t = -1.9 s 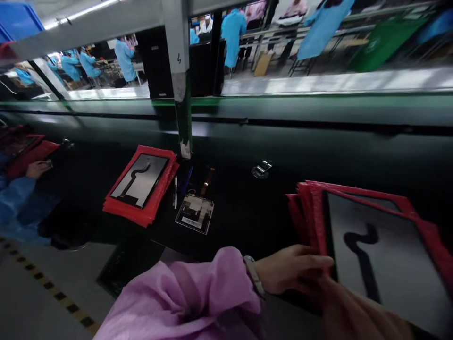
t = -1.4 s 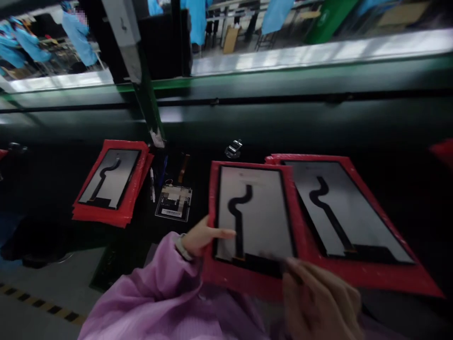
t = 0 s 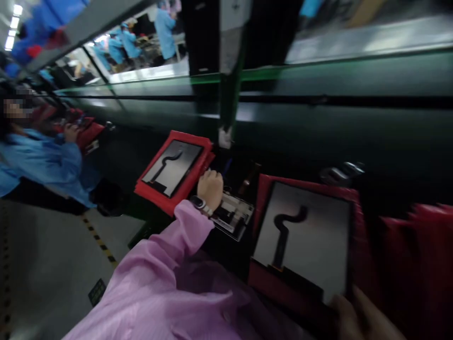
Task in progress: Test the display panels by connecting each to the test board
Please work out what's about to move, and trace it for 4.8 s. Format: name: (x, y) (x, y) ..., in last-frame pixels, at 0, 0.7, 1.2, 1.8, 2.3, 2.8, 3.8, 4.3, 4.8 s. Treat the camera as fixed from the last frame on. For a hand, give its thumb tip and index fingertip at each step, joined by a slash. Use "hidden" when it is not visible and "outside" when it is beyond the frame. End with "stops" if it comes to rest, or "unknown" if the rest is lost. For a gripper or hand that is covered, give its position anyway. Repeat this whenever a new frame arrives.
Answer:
blue pen: (226, 170) (238, 163) (270, 209) outside (433, 332) (349, 291) (337, 313) hidden hidden
left hand: (218, 182)/(221, 181) (227, 180)/(232, 176) outside/(297, 320) outside/(284, 335) (278, 283)/(275, 286) (259, 265)/(269, 267) (269, 283)/(283, 289) (263, 259)/(270, 264) (271, 271)/(275, 267)

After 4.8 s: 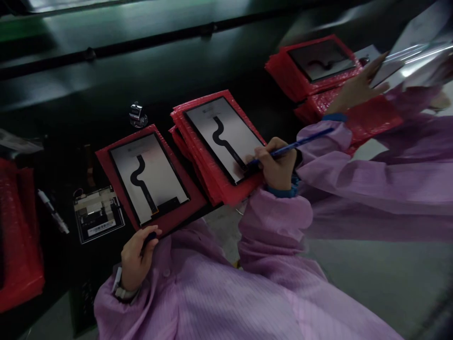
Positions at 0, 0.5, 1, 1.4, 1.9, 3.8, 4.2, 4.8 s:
blue pen: (290, 146) (194, 230) (173, 257) (157, 308) (110, 255) (77, 196) (76, 194) (75, 191)
orange test board ribbon cable: (90, 166) (90, 166) (90, 166) (90, 166) (90, 166) (90, 166) (83, 169) (69, 174)
left hand: (154, 237)/(156, 229) (169, 263)/(178, 249) (163, 279)/(156, 258) (156, 312)/(131, 286) (121, 267)/(95, 235) (77, 194)/(76, 189) (108, 190)/(103, 178) (69, 171)/(73, 170)
right hand: (255, 146)/(268, 159) (180, 236)/(184, 247) (152, 260)/(130, 253) (132, 324)/(97, 315) (107, 250)/(84, 262) unknown

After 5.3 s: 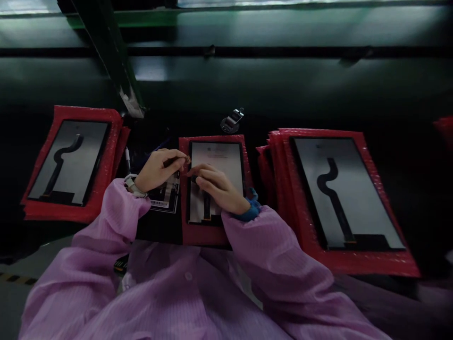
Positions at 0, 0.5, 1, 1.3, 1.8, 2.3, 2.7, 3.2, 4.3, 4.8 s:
display panel with black flex cable: (217, 179) (217, 179) (217, 179) (217, 179) (217, 179) (217, 179) (216, 187) (215, 185) (183, 165) (161, 173)
orange test board ribbon cable: (181, 161) (187, 174) (188, 175) (187, 173) (183, 165) (178, 167) (178, 167) (178, 167) hidden hidden
left hand: (186, 159)/(188, 164) (190, 174)/(188, 180) (194, 174)/(189, 181) (197, 173)/(190, 179) (184, 167)/(184, 166) (176, 209)/(175, 197) (176, 209)/(177, 195) (180, 208)/(176, 192) (161, 178)/(170, 160) (159, 179)/(157, 165)
right hand: (196, 177)/(201, 189) (198, 178)/(200, 187) (197, 177)/(200, 187) (198, 178)/(200, 186) (218, 177)/(212, 166) (236, 224)/(250, 202) (230, 233)/(244, 213) (233, 230)/(243, 213) (166, 235)/(187, 192) (164, 239)/(177, 185)

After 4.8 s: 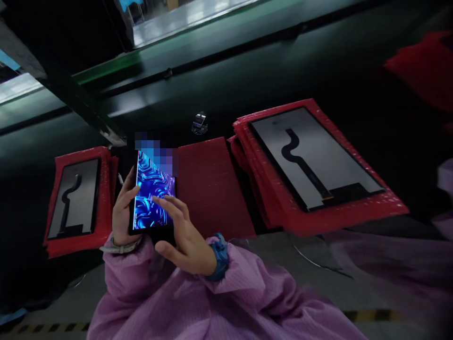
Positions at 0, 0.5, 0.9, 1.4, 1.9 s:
display panel with black flex cable: (153, 189) (170, 173) (177, 174) (177, 176) (178, 178)
left hand: (143, 195)/(140, 184) (134, 190)/(147, 186) (140, 197)/(155, 181) (141, 201)/(153, 185) (137, 205)/(159, 190)
right hand: (154, 242)/(159, 196) (184, 218)/(188, 183) (190, 220)/(218, 163) (162, 197)/(153, 187) (196, 201)/(193, 182)

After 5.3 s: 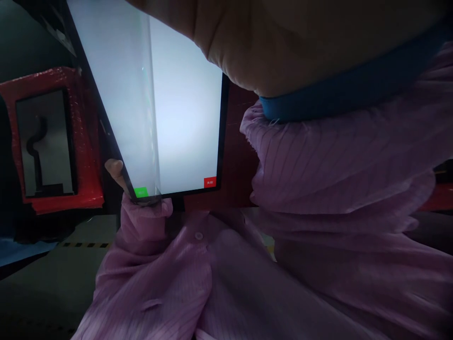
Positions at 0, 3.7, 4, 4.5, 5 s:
display panel with black flex cable: hidden (191, 132) (211, 149) (208, 152) (212, 156)

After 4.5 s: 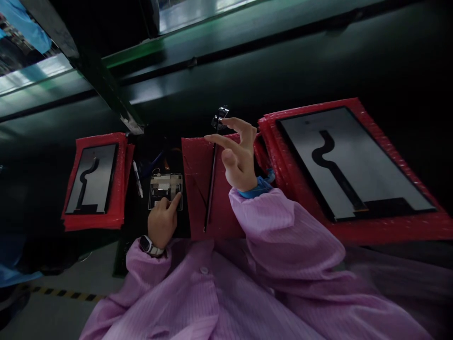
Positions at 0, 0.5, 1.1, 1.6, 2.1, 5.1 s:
display panel with black flex cable: (210, 184) (213, 186) (230, 178) (219, 177) (219, 177) hidden
orange test board ribbon cable: hidden hidden (172, 168) (178, 173) (181, 177) (168, 158)
left hand: (171, 207)/(178, 194) (172, 207)/(180, 193) (189, 214)/(193, 200) (175, 183)/(180, 175) (183, 173)/(182, 179) unknown
right hand: (226, 155)/(202, 139) (232, 154)/(206, 141) (247, 170)/(250, 145) (199, 174)/(198, 167) (190, 179)/(189, 181) (203, 153)/(199, 154)

